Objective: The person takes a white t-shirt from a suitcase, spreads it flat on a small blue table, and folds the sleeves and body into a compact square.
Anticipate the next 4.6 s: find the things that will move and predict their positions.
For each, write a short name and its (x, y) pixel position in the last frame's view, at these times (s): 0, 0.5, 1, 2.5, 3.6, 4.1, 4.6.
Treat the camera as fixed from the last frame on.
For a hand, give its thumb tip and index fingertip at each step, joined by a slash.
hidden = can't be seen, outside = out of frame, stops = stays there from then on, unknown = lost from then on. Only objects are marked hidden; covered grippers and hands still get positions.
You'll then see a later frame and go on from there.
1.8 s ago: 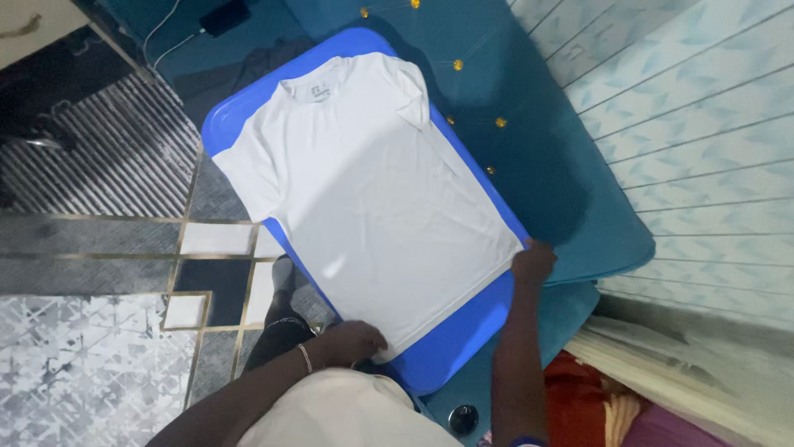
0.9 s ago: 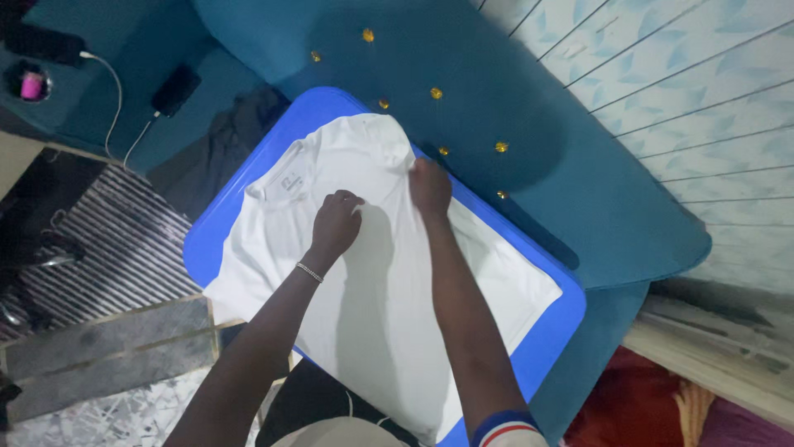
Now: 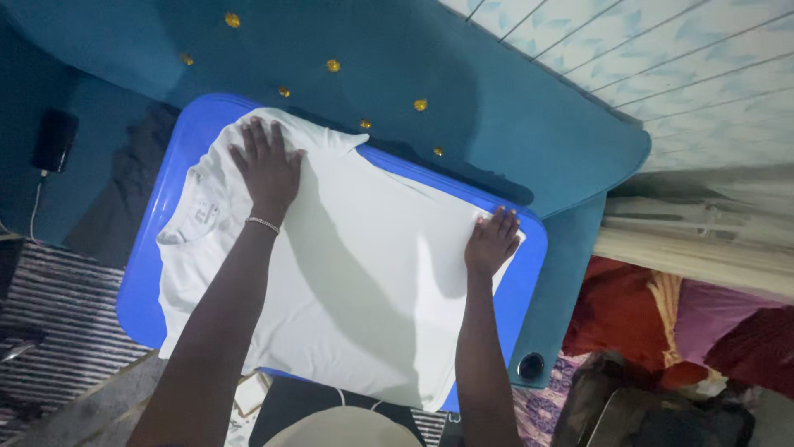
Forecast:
white t-shirt: (341, 255) (349, 265) (345, 287) (302, 275) (311, 262) (325, 269) (338, 270)
left hand: (300, 154)/(273, 123) (298, 274)/(280, 248) (237, 352)/(195, 354) (206, 279)/(198, 267) (244, 308)/(240, 284) (267, 329)/(256, 304) (287, 310)/(282, 289)
right hand: (481, 221)/(504, 208) (490, 218)/(514, 204) (397, 336)/(403, 311) (244, 153)/(236, 136) (320, 233)/(326, 210) (444, 266)/(459, 249) (480, 222)/(498, 208)

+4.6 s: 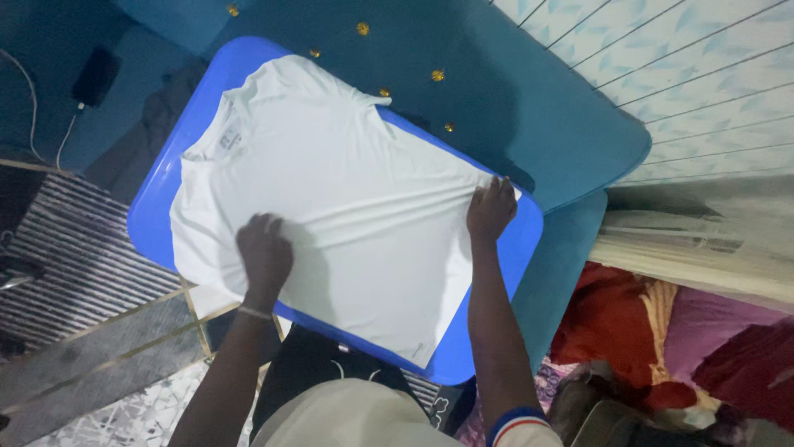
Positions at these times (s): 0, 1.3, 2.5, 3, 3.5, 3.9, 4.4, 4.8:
white t-shirt: (337, 211) (353, 193) (343, 232) (337, 245) (333, 239) (317, 228) (309, 214) (322, 211)
left hand: (283, 239)/(282, 218) (368, 111)/(375, 97) (260, 279)/(223, 267) (254, 288)/(227, 277) (208, 255)/(186, 235) (210, 242)/(181, 221) (243, 193)/(224, 169) (301, 128)/(292, 104)
right hand: (480, 190)/(498, 178) (498, 212)/(513, 200) (405, 341)/(418, 314) (399, 332)/(411, 312) (272, 218)/(267, 194) (247, 142)/(241, 107) (321, 107)/(330, 90) (373, 106)/(383, 110)

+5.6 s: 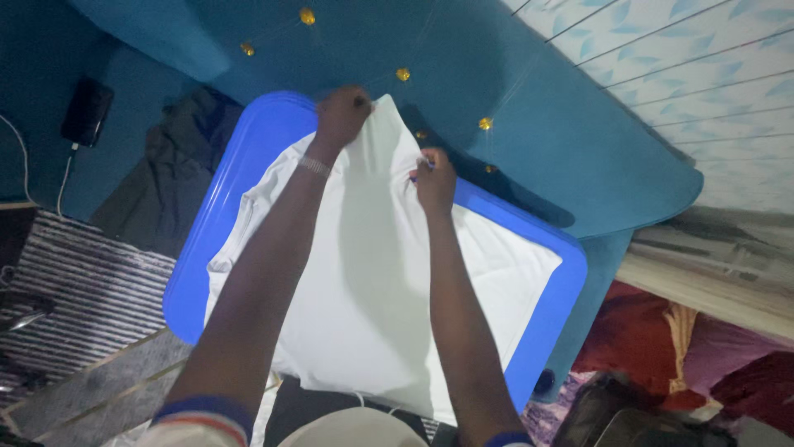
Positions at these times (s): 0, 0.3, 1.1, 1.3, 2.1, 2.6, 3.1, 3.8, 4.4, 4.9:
white t-shirt: (375, 273) (374, 278) (367, 276) (367, 275) (387, 299) (376, 311) (364, 301) (360, 311) (360, 298) (357, 307)
left hand: (370, 113)/(365, 109) (329, 202)/(330, 197) (354, 179)/(342, 144) (340, 182)/(331, 146) (284, 362)/(252, 353) (290, 370)/(270, 354) (259, 341)/(257, 324) (238, 344)/(250, 335) (214, 334)/(213, 332) (237, 353)/(240, 345)
right hand: (418, 164)/(420, 160) (405, 216)/(401, 209) (376, 203)/(393, 174) (373, 204)/(392, 174) (325, 391)/(309, 373) (322, 392)/(305, 375) (300, 401)/(284, 392) (308, 381)/(314, 354) (311, 361)/(305, 351) (318, 377)/(325, 355)

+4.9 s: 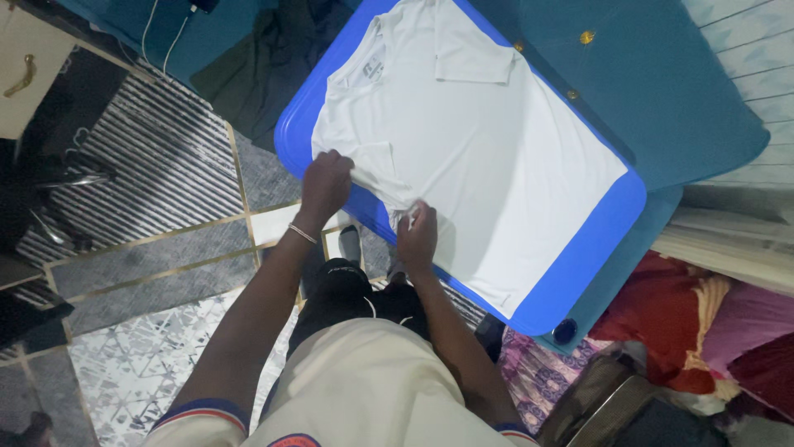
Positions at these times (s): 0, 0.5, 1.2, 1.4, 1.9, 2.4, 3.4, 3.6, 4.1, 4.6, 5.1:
white t-shirt: (459, 149) (459, 149) (463, 153) (465, 151) (471, 159) (475, 170) (475, 188) (473, 193) (479, 193) (535, 287) (522, 287)
left hand: (342, 171)/(347, 165) (337, 195)/(345, 175) (370, 200)/(378, 176) (375, 197)/(377, 176) (440, 228)/(436, 199) (456, 237)/(450, 212) (518, 303)/(519, 299) (520, 307)/(519, 304) (528, 307)/(531, 298) (560, 347)/(567, 338) (534, 297)/(524, 292)
right hand: (404, 217)/(413, 199) (389, 243)/(389, 236) (461, 239)/(478, 220) (506, 250)/(529, 238) (571, 178)/(595, 162) (588, 179)/(613, 162) (549, 272)/(551, 271) (555, 273)/(555, 272) (529, 275)/(523, 273) (553, 257)/(540, 253) (544, 277)/(528, 270)

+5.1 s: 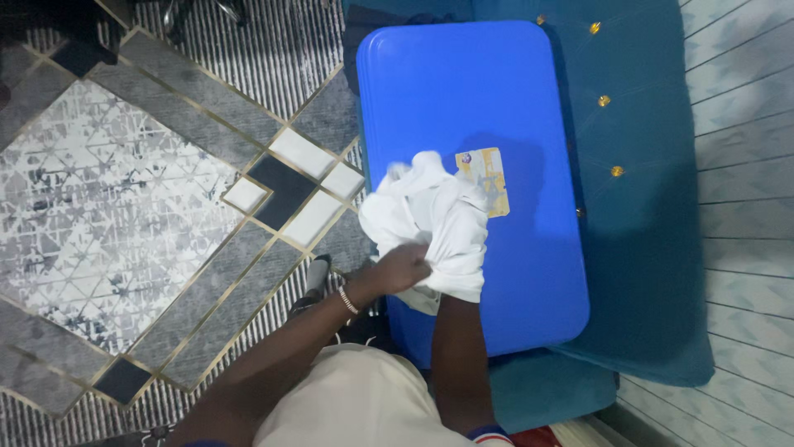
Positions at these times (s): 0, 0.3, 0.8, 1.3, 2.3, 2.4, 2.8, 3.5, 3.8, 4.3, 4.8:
white t-shirt: (428, 226) (431, 257) (415, 244) (401, 257) (370, 249) (373, 252) (376, 255) (373, 249) (368, 233) (342, 256) (339, 241)
left hand: (427, 267)/(423, 262) (414, 324)/(422, 320) (391, 327)/(399, 302) (384, 320)/(393, 291) (333, 242)/(324, 224) (322, 236)/(318, 231) (294, 227)/(298, 220) (277, 230)/(282, 226) (354, 234)/(358, 230) (394, 301)/(402, 301) (345, 253)/(354, 245)
right hand: (452, 198)/(445, 188) (448, 205)/(440, 192) (425, 204)/(419, 187) (421, 198)/(416, 177) (372, 247)/(359, 229) (372, 255)/(358, 240) (427, 263)/(418, 254) (497, 216)/(490, 230) (363, 259)/(355, 261) (319, 230)/(307, 229) (302, 215)/(290, 213)

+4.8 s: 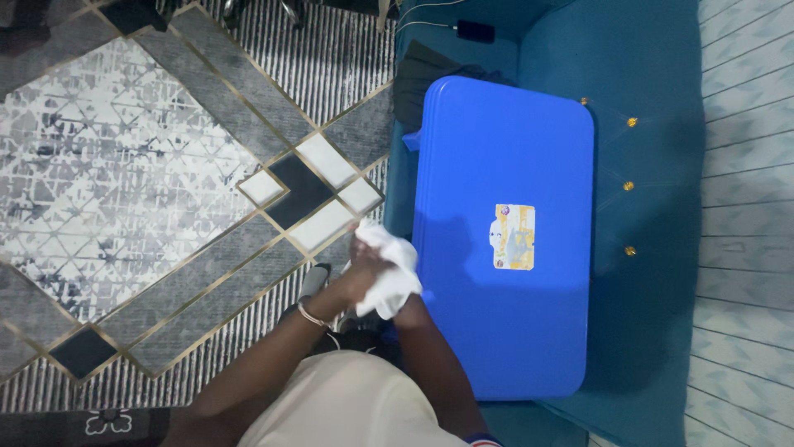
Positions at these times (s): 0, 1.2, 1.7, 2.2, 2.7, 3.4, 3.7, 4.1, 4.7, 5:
white t-shirt: (390, 267) (349, 255) (348, 240) (326, 232) (327, 248) (318, 222) (327, 225) (338, 259) (332, 262) (326, 250)
left hand: (390, 279)/(399, 273) (331, 256)/(332, 246) (350, 267)/(349, 256) (337, 234)/(334, 245) (305, 212)/(309, 222) (323, 245)/(325, 220) (332, 249)/(332, 228) (339, 251)/(353, 241) (310, 242)/(328, 234) (301, 242)/(296, 225)
right hand: (364, 237)/(352, 232) (365, 236)/(359, 226) (368, 235)/(363, 224) (346, 271)/(348, 258) (351, 252)/(356, 239) (351, 241)/(352, 228) (339, 247)/(336, 239) (351, 255)/(354, 248) (357, 270)/(352, 254) (361, 256)/(351, 237)

